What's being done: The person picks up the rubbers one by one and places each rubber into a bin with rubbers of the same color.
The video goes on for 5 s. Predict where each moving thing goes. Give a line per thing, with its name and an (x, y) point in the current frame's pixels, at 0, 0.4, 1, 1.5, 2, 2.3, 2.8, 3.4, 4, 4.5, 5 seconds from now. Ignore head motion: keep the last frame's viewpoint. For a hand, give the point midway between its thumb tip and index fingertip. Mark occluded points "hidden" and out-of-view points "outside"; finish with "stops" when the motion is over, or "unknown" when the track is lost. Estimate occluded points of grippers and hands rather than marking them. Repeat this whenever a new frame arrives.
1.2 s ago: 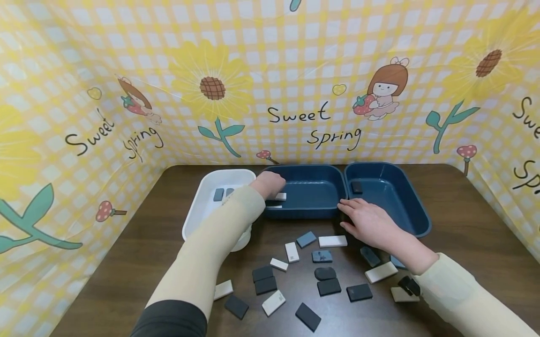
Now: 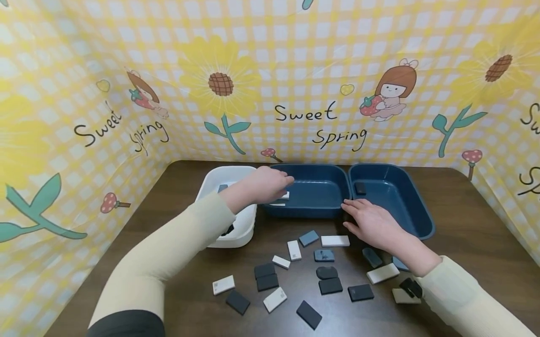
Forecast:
white rubber with a small mark: (224, 285) (224, 285) (224, 285) (224, 285) (224, 285) (224, 284) (223, 280) (228, 268) (247, 231) (278, 182) (288, 172)
left hand: (279, 190) (258, 203) (205, 213) (208, 250) (213, 282) (213, 287) (211, 280) (215, 267) (235, 231) (265, 184) (274, 172)

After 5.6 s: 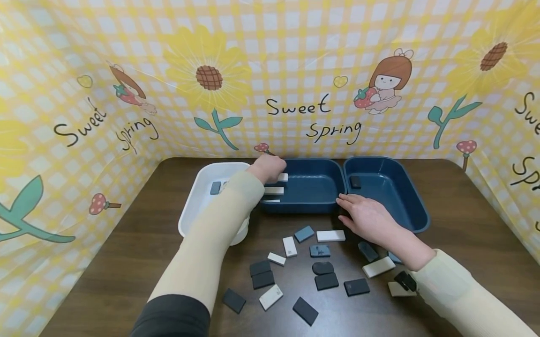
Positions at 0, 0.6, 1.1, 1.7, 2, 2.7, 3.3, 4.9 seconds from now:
left hand: (269, 174) (262, 174) (264, 176) (264, 172) (266, 163) (260, 200) (282, 243) (281, 244)

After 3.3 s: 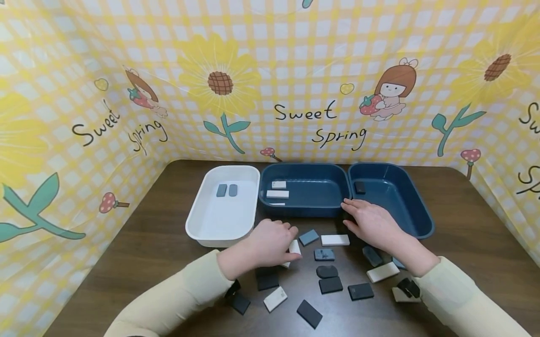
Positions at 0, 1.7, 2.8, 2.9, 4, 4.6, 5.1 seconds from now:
white rubber with a small mark: (294, 248) (294, 246) (306, 180) (307, 179) (304, 203) stops
left hand: (287, 245) (286, 247) (301, 182) (301, 180) (293, 199) (291, 202) (290, 202)

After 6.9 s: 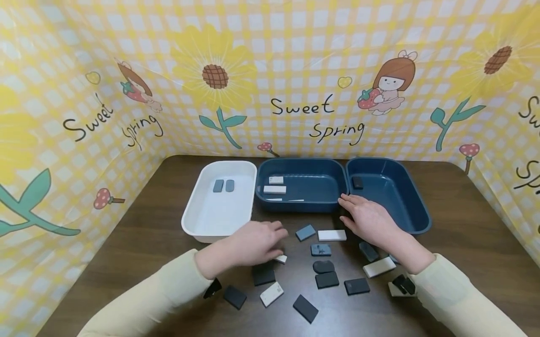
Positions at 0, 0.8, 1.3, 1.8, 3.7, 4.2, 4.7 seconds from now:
small narrow white rubber: (280, 257) (284, 257) (286, 251) (300, 215) (297, 190) stops
left hand: (276, 243) (278, 254) (281, 247) (291, 213) (290, 187) (287, 183) (276, 185)

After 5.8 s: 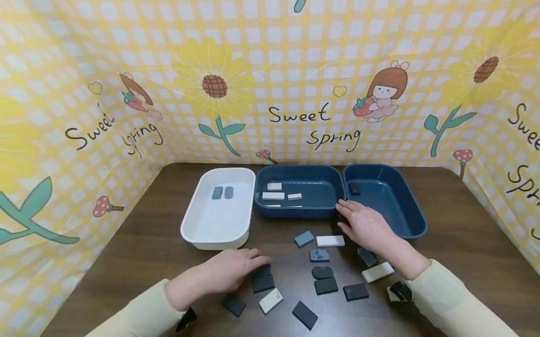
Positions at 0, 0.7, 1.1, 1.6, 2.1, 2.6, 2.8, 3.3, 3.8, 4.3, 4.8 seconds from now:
black rubber: (262, 271) (262, 273) (262, 270) (264, 261) (282, 249) (303, 227) (313, 216) (354, 192) (370, 195) hidden hidden
left hand: (251, 267) (254, 268) (254, 266) (257, 257) (277, 247) (297, 225) (308, 215) (347, 194) (362, 193) (371, 201) (366, 200)

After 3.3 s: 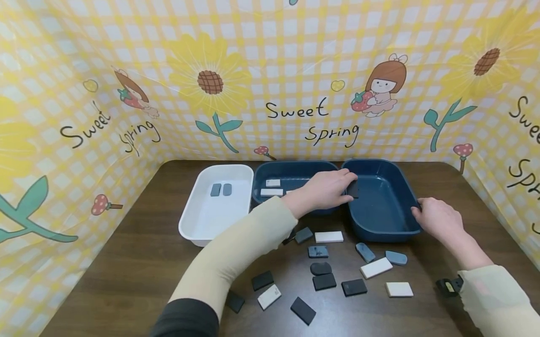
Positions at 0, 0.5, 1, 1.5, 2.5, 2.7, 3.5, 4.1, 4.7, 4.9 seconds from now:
black rubber: (352, 188) (369, 191) hidden hidden hidden hidden hidden (366, 183) stops
left hand: (345, 190) (360, 188) (369, 197) (365, 195) (363, 182) (362, 182) (362, 175) (341, 168) (275, 184) (260, 196)

